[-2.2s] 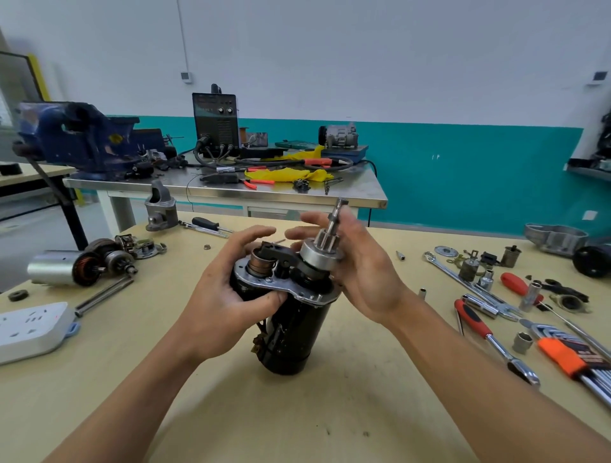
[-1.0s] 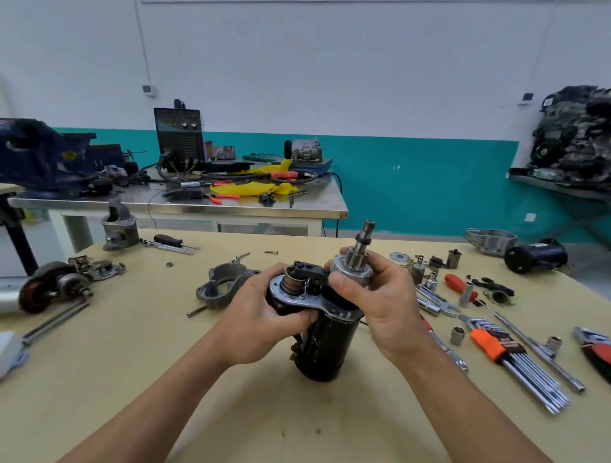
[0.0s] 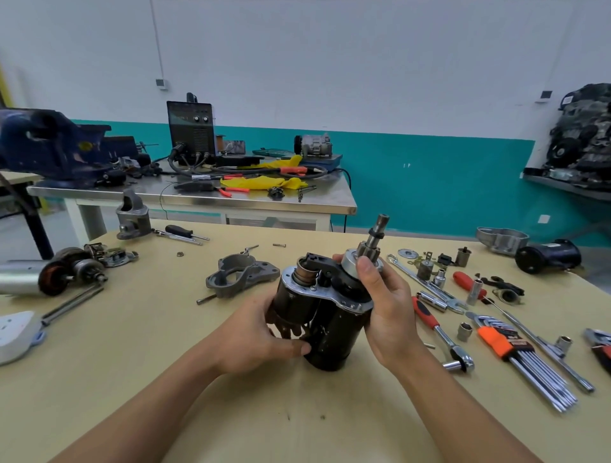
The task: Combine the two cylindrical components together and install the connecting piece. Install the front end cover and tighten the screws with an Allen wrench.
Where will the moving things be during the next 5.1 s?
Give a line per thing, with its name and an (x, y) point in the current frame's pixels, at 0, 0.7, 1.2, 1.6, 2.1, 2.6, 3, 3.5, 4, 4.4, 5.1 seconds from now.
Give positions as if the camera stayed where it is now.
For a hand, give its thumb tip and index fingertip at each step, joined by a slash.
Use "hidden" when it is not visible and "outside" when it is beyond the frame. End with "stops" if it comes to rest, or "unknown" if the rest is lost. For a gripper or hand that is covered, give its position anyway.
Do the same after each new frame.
black starter motor body with solenoid: (329, 307) (329, 308) (301, 312) (325, 308) (338, 299) (348, 295) (358, 292) (351, 294) (339, 299) (338, 299) (329, 302)
gray cast metal end cover: (241, 274) (241, 274) (241, 274) (241, 274) (241, 274) (241, 274) (241, 274) (241, 274) (250, 270) (245, 229) (380, 227)
left hand: (310, 344)/(314, 301) (305, 347)/(315, 324) (297, 341)/(305, 296) (309, 343)/(314, 288) (318, 318)/(300, 302) (320, 316)/(305, 294) (313, 316)/(302, 304) (284, 279)/(270, 269) (243, 285)/(219, 280) (247, 237)/(234, 211) (334, 242)/(400, 225)
right hand: (356, 261)/(338, 259) (356, 264)/(337, 262) (296, 326)/(301, 285) (311, 321)/(313, 291) (318, 305)/(331, 287) (332, 291)/(345, 283) (343, 285)/(358, 282) (336, 292)/(351, 282) (320, 309)/(332, 288) (323, 310)/(329, 288) (315, 311)/(326, 285)

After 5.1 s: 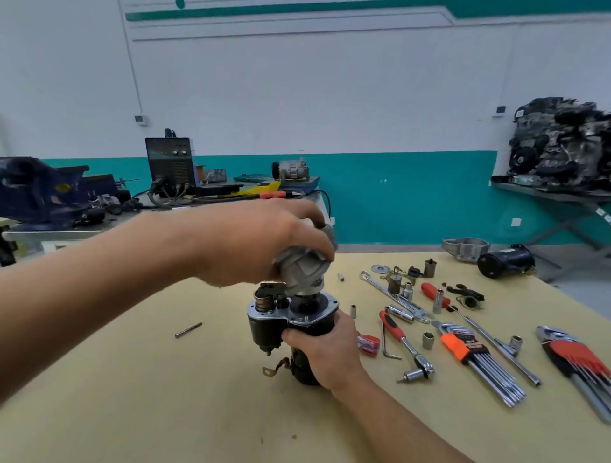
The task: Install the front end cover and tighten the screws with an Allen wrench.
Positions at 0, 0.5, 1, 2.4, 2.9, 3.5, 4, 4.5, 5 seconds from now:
black starter motor body with solenoid: (296, 325) (300, 327) (298, 332) (304, 336) (301, 339) (311, 345) (316, 349) (322, 341) (327, 343)
gray cast metal end cover: (305, 263) (306, 277) (291, 289) (304, 296) (297, 302) (294, 303) (307, 310) (302, 306) (314, 308)
long dark bolt: (188, 329) (188, 329) (188, 329) (188, 329) (188, 329) (188, 329) (188, 329) (188, 329) (233, 291)
left hand: (290, 271)/(344, 252) (226, 277)/(279, 279) (297, 297)/(304, 258) (306, 318)/(304, 264) (302, 318)/(307, 267) (308, 331)/(311, 273) (274, 283)/(302, 276) (178, 330)/(173, 315) (221, 292)/(227, 296)
right hand: (284, 335)/(293, 309) (287, 337)/(296, 313) (286, 336)/(295, 307) (288, 338)/(294, 307) (287, 339)/(292, 303) (318, 290)/(299, 289) (345, 285)/(327, 307) (358, 290)/(328, 278) (371, 292)/(339, 286)

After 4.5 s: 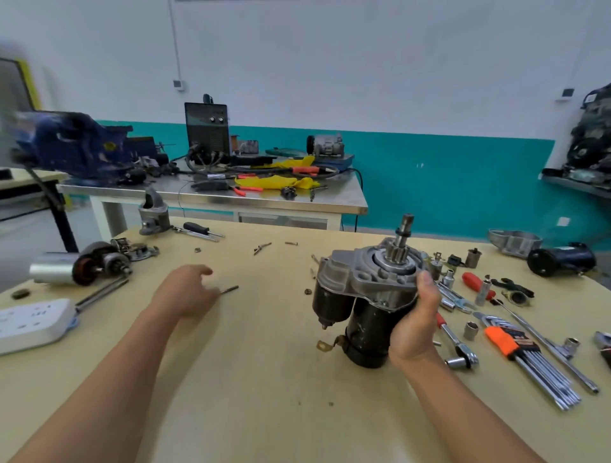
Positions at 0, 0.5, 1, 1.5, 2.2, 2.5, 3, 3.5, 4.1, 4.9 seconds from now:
black starter motor body with solenoid: (368, 315) (374, 318) (376, 321) (377, 322) (375, 324) (376, 325) (376, 324) (390, 323) (392, 324) (401, 335)
gray cast metal end cover: (374, 273) (383, 274) (386, 277) (390, 282) (389, 283) (389, 284) (388, 282) (397, 277) (396, 280) (400, 288)
long dark bolt: (229, 289) (275, 257) hidden hidden (395, 274) (401, 275) (410, 276) (418, 277) (417, 276) (429, 285)
short silver screw: (312, 274) (312, 274) (312, 274) (312, 274) (312, 274) (312, 274) (312, 274) (312, 274) (335, 262) (386, 237)
left hand: (217, 290)/(212, 275) (263, 257)/(268, 261) (395, 247)/(405, 252) (400, 266)/(412, 262) (385, 268)/(405, 271) (404, 271)/(396, 264) (397, 270)/(407, 271) (296, 275)/(308, 267) (309, 270)/(310, 276) (388, 225)/(392, 233)
right hand: (412, 268)/(379, 252) (427, 271)/(391, 262) (425, 270)/(396, 279) (425, 271)/(394, 284) (426, 273)/(386, 288) (421, 273)/(386, 280) (417, 272)/(387, 283) (442, 271)/(409, 254) (439, 259)/(406, 251) (444, 256)/(389, 256)

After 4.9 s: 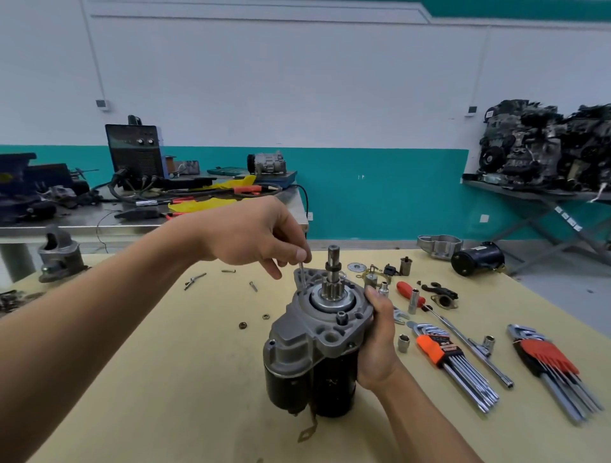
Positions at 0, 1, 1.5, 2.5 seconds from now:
left hand: (305, 253)/(310, 260) (318, 260)/(319, 267) (316, 278)/(325, 265) (313, 256)/(311, 243)

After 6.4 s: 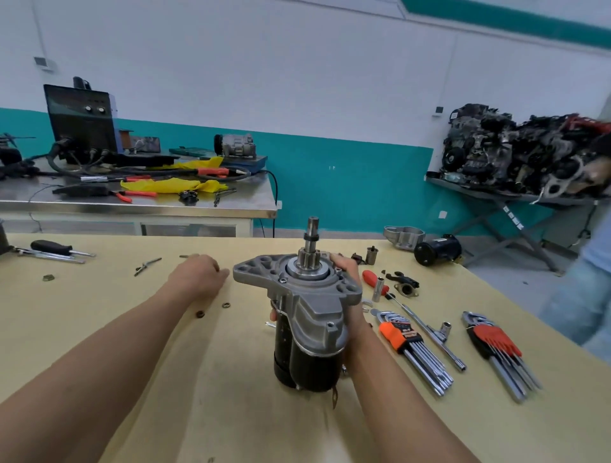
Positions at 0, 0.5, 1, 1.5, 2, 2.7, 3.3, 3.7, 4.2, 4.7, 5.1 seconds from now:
black starter motor body with solenoid: (304, 355) (299, 368) (293, 382) (297, 389) (293, 392) (199, 353) (218, 341) stops
gray cast metal end cover: (305, 286) (300, 300) (293, 314) (297, 316) (289, 317) (185, 300) (191, 292) (193, 290) (192, 291) (196, 288) (196, 287)
long dark bolt: hidden hidden hidden hidden hidden (195, 299) (182, 299) (186, 294) (188, 295) (184, 292) (171, 290)
short silver screw: (284, 280) (277, 295) (269, 311) (268, 312) (258, 309) hidden hidden hidden hidden hidden hidden
silver Allen wrench: hidden hidden hidden hidden hidden (329, 338) (329, 338) (337, 344) (330, 351) (242, 202) (237, 195)
left hand: (218, 272)/(213, 276) (198, 282)/(209, 278) (300, 246)/(318, 237) (293, 263)/(315, 259) (284, 261)/(299, 265) (191, 361)/(164, 270) (181, 338)/(189, 264) (185, 337)/(195, 264) (182, 352)/(194, 261) (174, 340)/(198, 260) (170, 333)/(203, 264)

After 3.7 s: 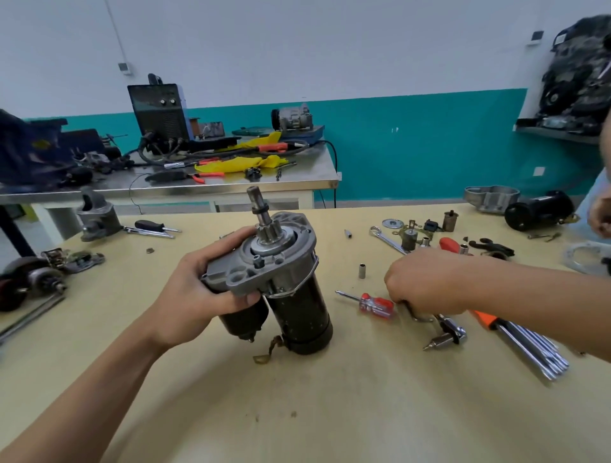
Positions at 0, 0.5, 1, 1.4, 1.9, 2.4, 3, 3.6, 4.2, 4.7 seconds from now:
long dark bolt: (259, 262) (260, 262) (257, 261) (244, 259) stops
silver Allen wrench: (415, 315) (408, 322) (310, 155) (303, 152) (290, 181) (293, 191) (289, 193) (284, 179) (291, 185) (288, 193)
left hand: (261, 302)/(264, 233) (259, 315)/(263, 230) (251, 304)/(267, 229) (247, 298)/(271, 234) stops
right hand: (414, 293)/(412, 300) (405, 311)/(403, 308) (312, 155)/(305, 152) (302, 153)/(291, 154) (288, 178)/(274, 183) (281, 185)/(286, 189) (270, 185)/(282, 188) (261, 189)/(287, 188) (263, 179)/(290, 185) (279, 166)/(272, 181)

